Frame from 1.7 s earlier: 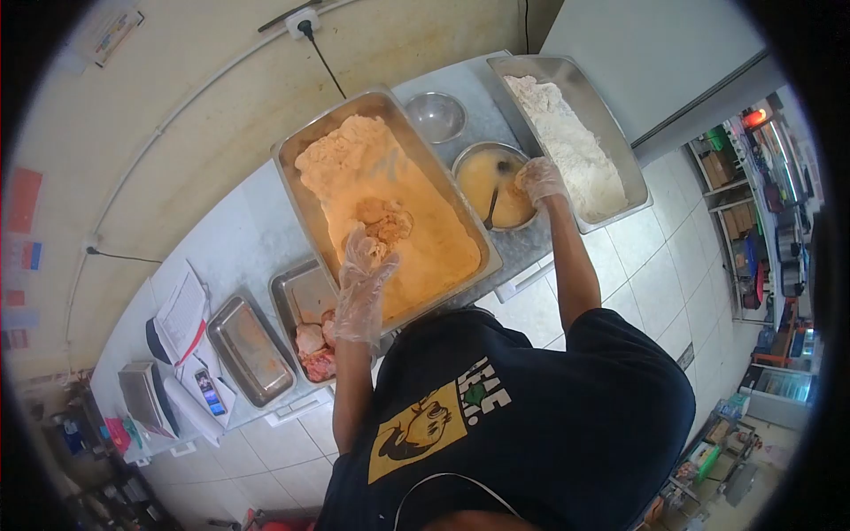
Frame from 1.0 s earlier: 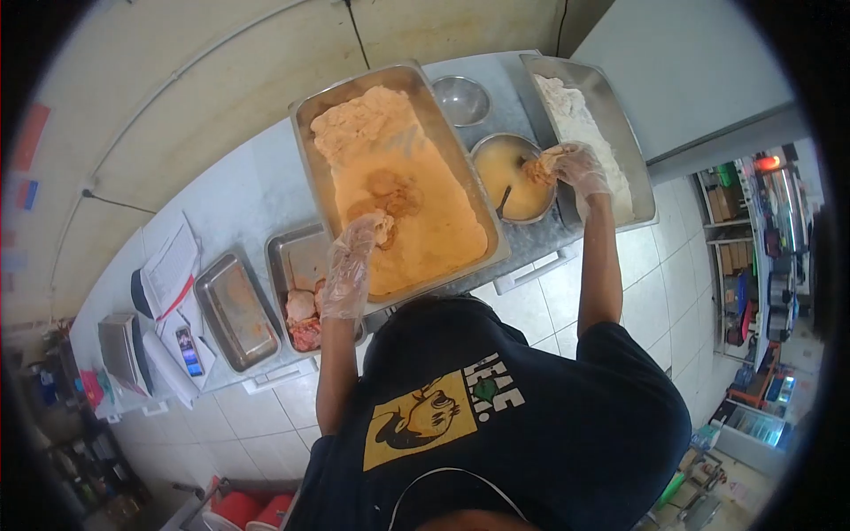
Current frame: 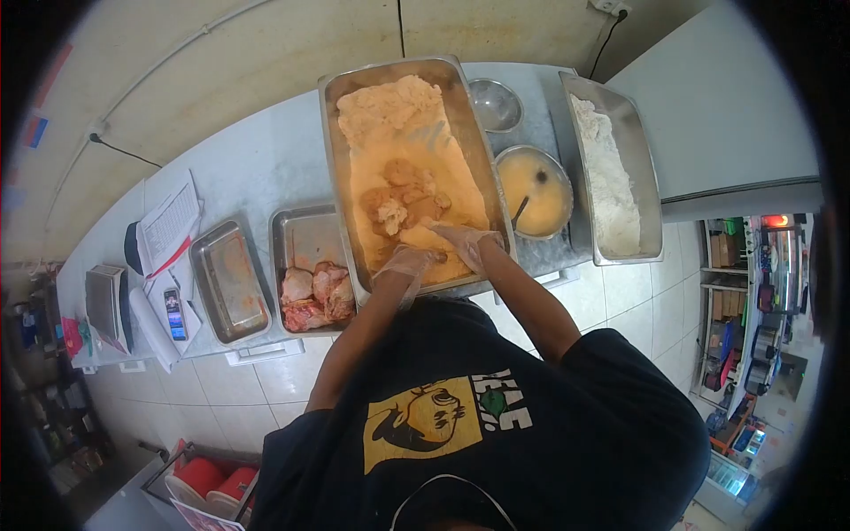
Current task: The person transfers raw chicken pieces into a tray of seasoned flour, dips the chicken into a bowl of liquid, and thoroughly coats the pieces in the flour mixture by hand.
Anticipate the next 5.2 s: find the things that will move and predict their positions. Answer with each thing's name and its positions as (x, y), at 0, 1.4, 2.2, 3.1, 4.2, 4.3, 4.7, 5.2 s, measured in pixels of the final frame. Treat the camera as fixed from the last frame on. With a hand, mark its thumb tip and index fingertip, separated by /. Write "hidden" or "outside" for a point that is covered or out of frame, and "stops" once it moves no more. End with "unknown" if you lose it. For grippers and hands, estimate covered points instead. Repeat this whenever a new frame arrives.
left hand: (437, 261)/(438, 252) (409, 228)/(398, 187) (402, 211)/(395, 211) (400, 222)/(389, 199) (409, 232)/(403, 212) (408, 242)/(396, 226) (412, 246)/(403, 220) (415, 270)/(410, 228)
right hand: (437, 230)/(437, 232) (432, 225)/(425, 196) (440, 210)/(433, 183) (448, 213)/(443, 193) (445, 233)/(442, 217) (456, 240)/(454, 225) (444, 241)/(442, 229) (452, 240)/(444, 229)

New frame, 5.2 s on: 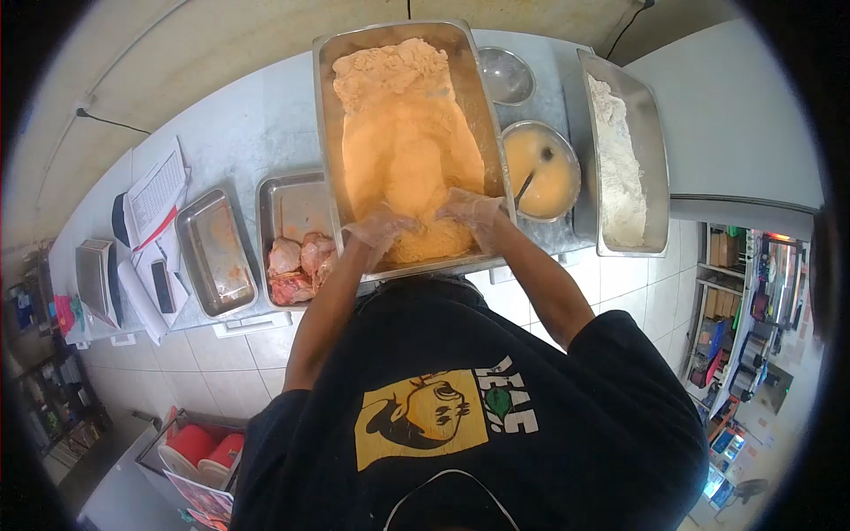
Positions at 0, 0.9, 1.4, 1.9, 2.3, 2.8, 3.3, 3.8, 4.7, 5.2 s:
left hand: (406, 248)/(403, 202) (408, 237)/(399, 225) (406, 235)/(404, 212) (412, 232)/(399, 215) (411, 168)/(398, 158) (412, 192)/(403, 182) (380, 120)/(373, 116) (409, 206)/(404, 179) (413, 201)/(402, 178) (398, 208)/(392, 193)
right hand: (446, 220)/(440, 207) (441, 230)/(440, 206) (444, 229)/(447, 206) (451, 213)/(455, 202) (427, 158)/(418, 139) (429, 175)/(433, 169) (403, 103)/(400, 92) (441, 196)/(430, 169) (437, 189)/(429, 180) (437, 185)/(433, 181)

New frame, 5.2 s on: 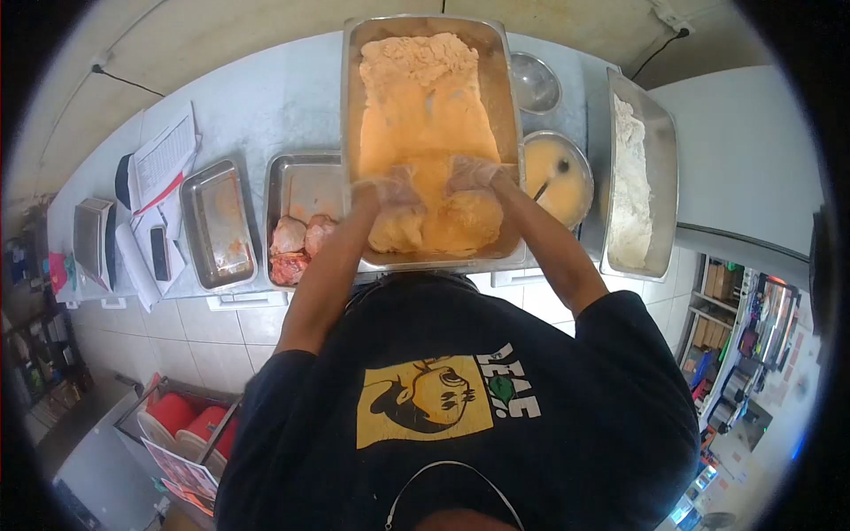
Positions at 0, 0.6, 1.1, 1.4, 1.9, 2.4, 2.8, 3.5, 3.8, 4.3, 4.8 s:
left hand: (410, 200)/(405, 184) (417, 187)/(412, 174) (423, 188)/(419, 179) (414, 145)/(411, 136) (399, 129)/(391, 123) (418, 130)/(416, 127) (419, 173)/(415, 174) (416, 197)/(416, 188) (433, 187)/(424, 181) (430, 200)/(420, 197) (431, 190)/(419, 186)
right hand: (452, 183)/(448, 177) (455, 175)/(451, 167) (448, 177)/(448, 172) (449, 135)/(450, 121) (412, 148)/(405, 127) (432, 116)/(436, 106) (447, 174)/(439, 164) (460, 176)/(453, 165) (450, 168)/(444, 151) (443, 192)/(444, 178) (452, 188)/(450, 183)

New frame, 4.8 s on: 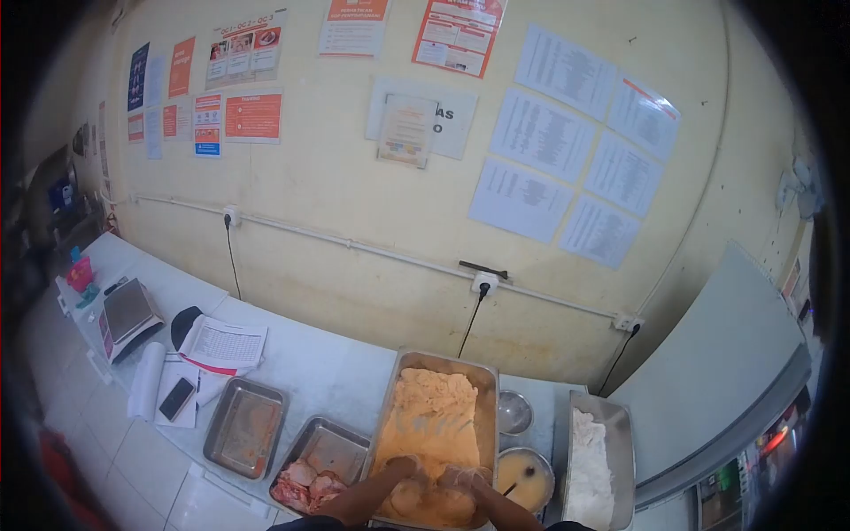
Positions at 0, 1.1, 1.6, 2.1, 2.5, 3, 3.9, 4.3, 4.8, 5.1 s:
left hand: (424, 479)/(415, 476) (428, 486)/(425, 480) (429, 486)/(426, 481) (418, 483)/(415, 476) (427, 479)/(421, 471) (423, 481)/(421, 469) (415, 426)/(412, 422) (418, 487)/(420, 463) (420, 481)/(414, 473) (420, 472)/(417, 465)
right hand: (439, 484)/(437, 482) (442, 477)/(443, 467) (433, 476)/(431, 464) (445, 492)/(442, 470) (440, 478)/(442, 468) (437, 479)/(438, 466) (434, 427)/(435, 416) (439, 478)/(439, 470) (441, 478)/(439, 467) (435, 484)/(439, 473)

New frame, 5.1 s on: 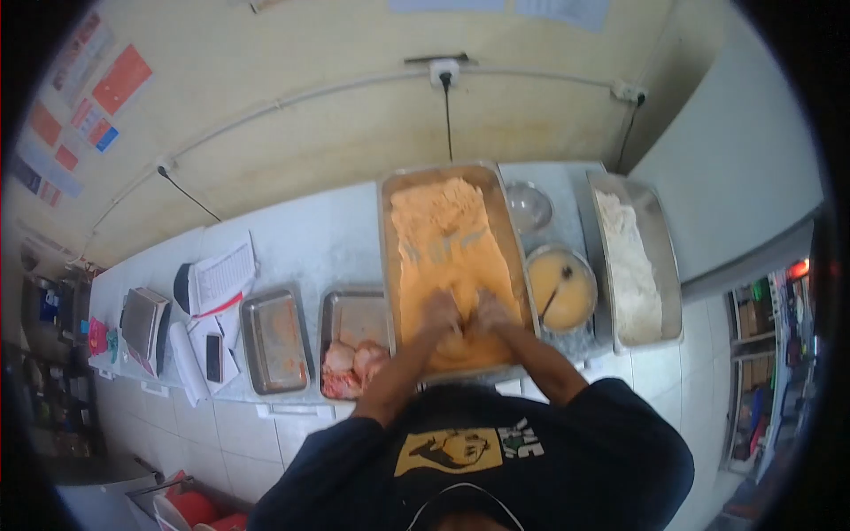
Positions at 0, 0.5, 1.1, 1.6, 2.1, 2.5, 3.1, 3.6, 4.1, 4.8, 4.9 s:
chicken piece: hidden hidden (450, 315) (456, 309) (448, 309) (436, 295) (451, 301) (444, 275) (437, 271) (457, 305) (457, 302)
chicken piece: hidden hidden (488, 292) (491, 291) (495, 279) (497, 271) (466, 297) (464, 266) (457, 260) (468, 300) (469, 299)
left hand: (452, 305)/(448, 298) (453, 315)/(443, 305) (452, 326)/(439, 319) (451, 316)/(449, 291) (445, 322)/(446, 298) (435, 306)/(430, 288) (452, 315)/(449, 289) (476, 290)/(454, 254) (460, 290)/(451, 258) (465, 313)/(462, 298) (463, 312)/(461, 295)
right hand: (473, 314)/(473, 299) (488, 325)/(483, 302) (485, 300)/(488, 288) (491, 294)/(491, 283) (494, 292)/(490, 270) (489, 290)/(488, 270) (472, 301)/(462, 285) (455, 289)/(451, 270) (458, 273)/(457, 268) (463, 307)/(474, 293) (466, 301)/(478, 288)

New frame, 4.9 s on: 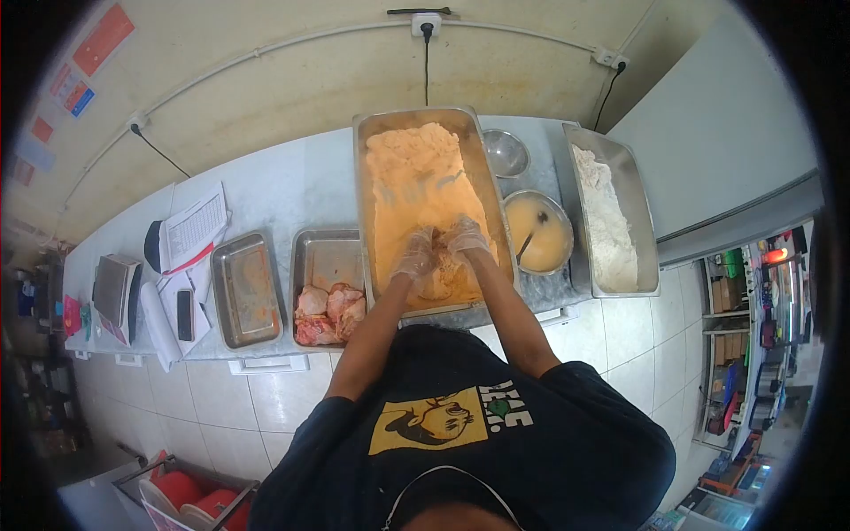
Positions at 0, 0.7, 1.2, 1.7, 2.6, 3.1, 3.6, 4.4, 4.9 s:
chicken piece: (433, 240) (426, 209) (425, 199) hidden hidden hidden hidden hidden hidden
chicken piece: (445, 238) (434, 204) (435, 192) (421, 151) stops
chicken piece: hidden hidden hidden hidden hidden hidden (463, 274) (466, 259) (447, 237)
chicken piece: hidden hidden hidden hidden hidden hidden (431, 265) (428, 260) (434, 233)
left hand: (439, 250)/(437, 233) (444, 218)/(440, 200) (422, 216)/(430, 194) (425, 237)/(386, 196) (419, 281)/(420, 269) (447, 290)/(436, 282) (431, 280)/(426, 264) (426, 269)/(419, 255) (440, 240)/(439, 228)
right hand: (442, 239)/(454, 226) (433, 217)/(436, 213) (430, 207)/(431, 203) (415, 160)/(413, 152) (469, 248)/(471, 250) (464, 279)/(469, 263) (456, 280)/(464, 253) (470, 260)/(472, 242) (444, 242)/(442, 227)

